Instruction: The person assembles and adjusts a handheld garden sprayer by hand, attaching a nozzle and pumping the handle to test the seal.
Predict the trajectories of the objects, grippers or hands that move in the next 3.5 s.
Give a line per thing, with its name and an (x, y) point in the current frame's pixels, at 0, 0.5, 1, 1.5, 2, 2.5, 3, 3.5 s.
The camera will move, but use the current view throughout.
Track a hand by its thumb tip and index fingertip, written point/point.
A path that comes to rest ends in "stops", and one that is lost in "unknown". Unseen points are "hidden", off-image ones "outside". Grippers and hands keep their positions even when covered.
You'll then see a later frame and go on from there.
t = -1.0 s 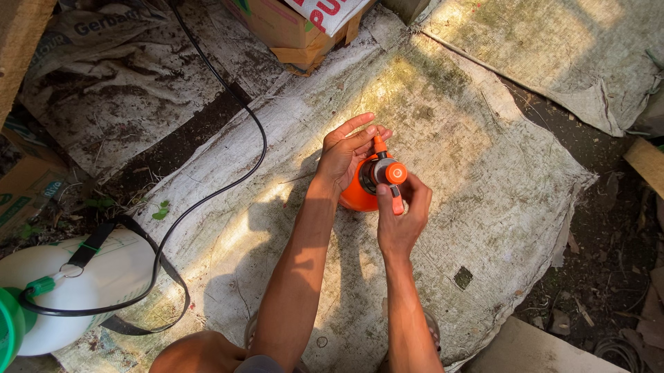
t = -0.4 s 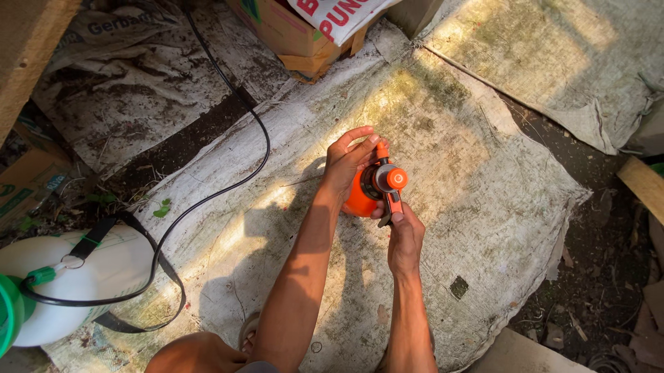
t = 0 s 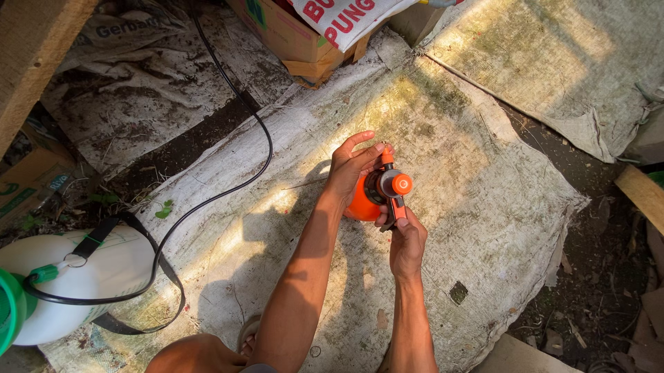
small orange nozzle cap: (387, 148) (384, 147) (383, 146) (384, 146) (382, 147) (383, 147) (368, 131) hidden
left hand: (379, 146)/(373, 133) (377, 144)/(370, 133) (376, 143)/(372, 131) (377, 143)/(371, 131) (377, 142)/(369, 131) (376, 143)/(370, 131) (341, 147)/(331, 141) (325, 210)/(333, 208)
right hand: (402, 222)/(383, 208) (399, 221)/(380, 207) (400, 221)/(380, 208) (401, 221)/(380, 207) (400, 220)/(379, 208) (400, 220)/(380, 209) (407, 207)/(380, 214) (399, 205)/(378, 227)

